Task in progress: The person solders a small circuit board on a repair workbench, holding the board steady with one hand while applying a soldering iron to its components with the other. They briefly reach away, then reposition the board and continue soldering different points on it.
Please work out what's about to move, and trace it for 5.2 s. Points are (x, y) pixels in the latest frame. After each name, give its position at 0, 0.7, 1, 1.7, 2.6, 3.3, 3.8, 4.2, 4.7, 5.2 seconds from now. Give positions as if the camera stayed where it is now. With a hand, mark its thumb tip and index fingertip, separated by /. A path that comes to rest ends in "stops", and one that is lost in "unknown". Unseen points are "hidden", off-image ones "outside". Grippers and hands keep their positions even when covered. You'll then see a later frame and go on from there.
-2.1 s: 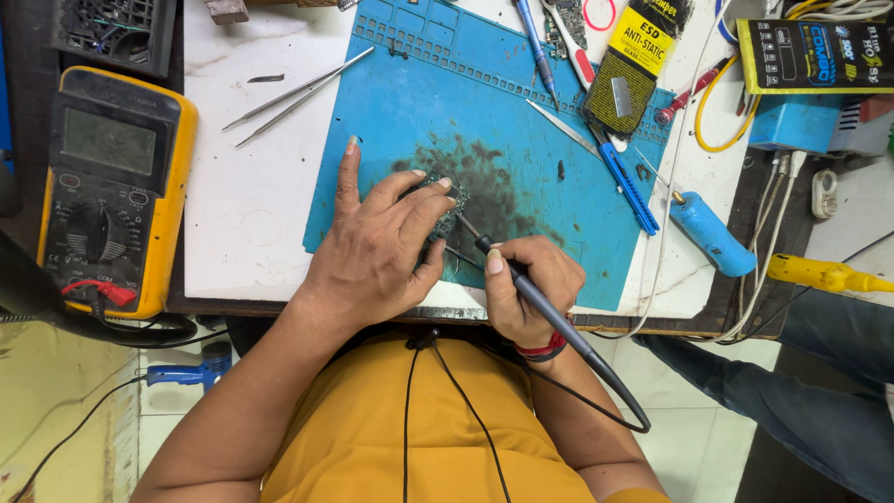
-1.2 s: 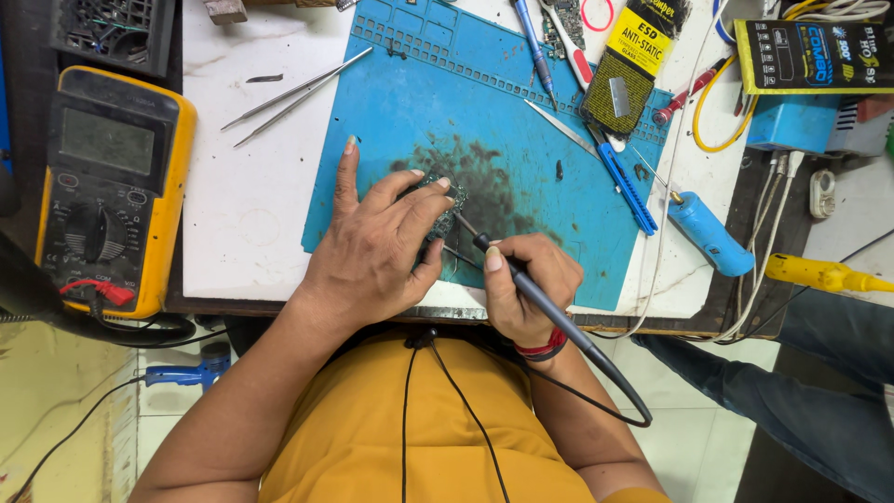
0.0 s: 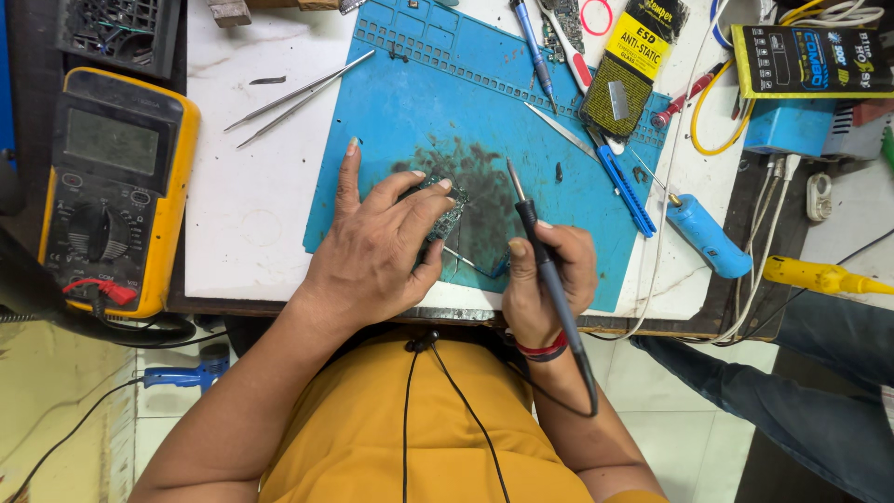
grey soldering iron: (548, 271) (549, 295) (549, 295) (548, 294) (549, 292) (558, 293) (549, 292) stops
right hand: (514, 239)/(540, 228) (504, 257)/(510, 254) (504, 257)/(510, 254) (504, 255)/(510, 252) (506, 252)/(511, 249) (517, 256)/(521, 252) (507, 252)/(511, 251) stops

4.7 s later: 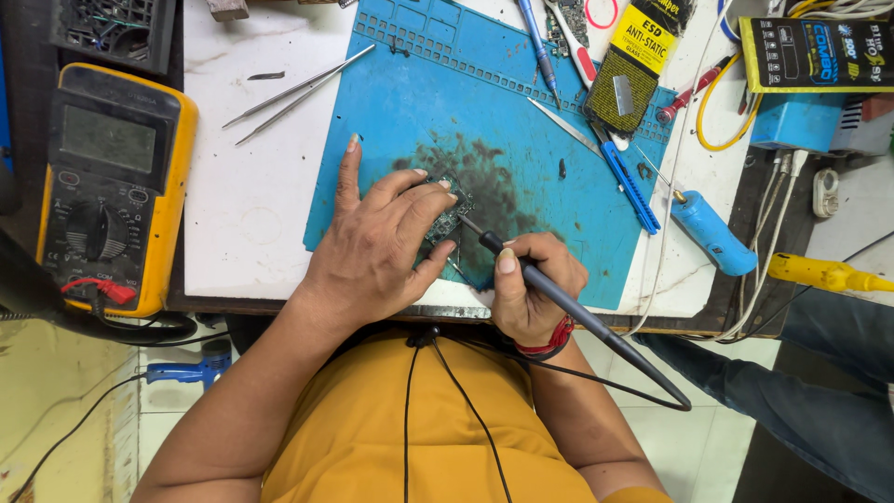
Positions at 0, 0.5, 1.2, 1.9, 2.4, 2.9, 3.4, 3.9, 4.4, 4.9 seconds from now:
left hand: (451, 248)/(449, 196) (451, 246)/(448, 196) (450, 247)/(448, 197) (440, 234)/(447, 198) stops

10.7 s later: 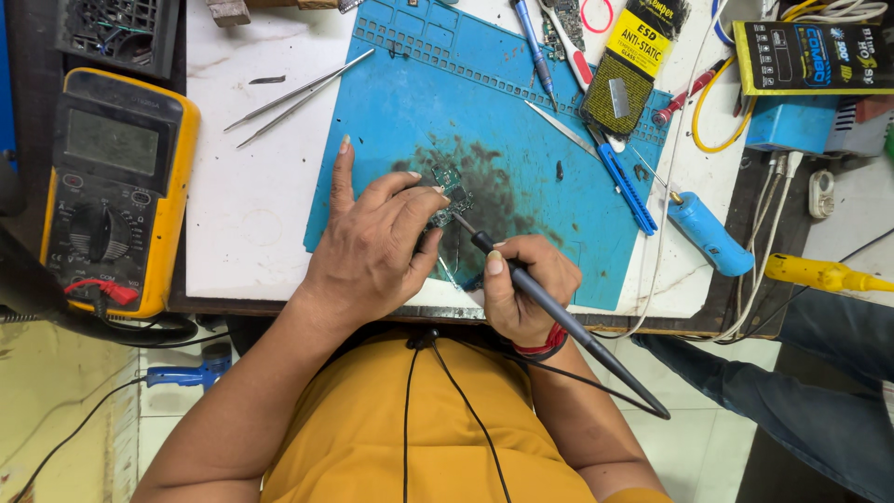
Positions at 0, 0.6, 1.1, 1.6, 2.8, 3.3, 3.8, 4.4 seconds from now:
grey soldering iron: (535, 292) (539, 289) (561, 284) (589, 252) (558, 275) stops
small green circuit board: (443, 197) (443, 197) (444, 195) (449, 187) (463, 197) stops
right hand: (496, 249)/(502, 249) (501, 246)/(507, 246) (526, 243)/(532, 236) (547, 219)/(551, 223) (513, 234)/(520, 241) stops

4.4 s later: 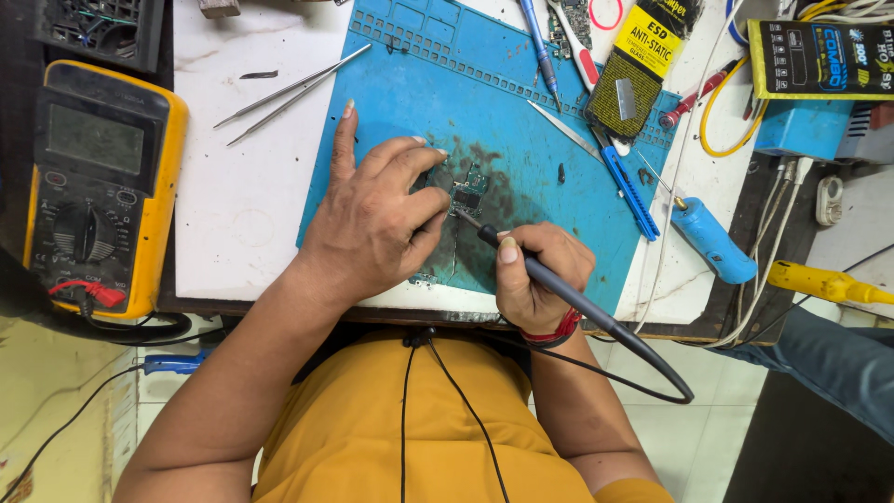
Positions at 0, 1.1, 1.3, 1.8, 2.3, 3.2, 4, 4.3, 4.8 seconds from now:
small green circuit board: (461, 194) (461, 193) (461, 193) (461, 192) (460, 192) (443, 191) stops
left hand: (441, 217)/(438, 208) (440, 215)/(438, 209) (440, 215)/(438, 209) (440, 215)/(437, 209) (438, 216)/(433, 210) (430, 214)/(437, 176) (444, 231)/(441, 188) stops
right hand: (507, 238)/(514, 242) (508, 236)/(513, 240) (506, 237)/(513, 241) (510, 233)/(514, 239) (534, 233)/(531, 229) (529, 235)/(528, 234) (508, 237)/(514, 243) stops

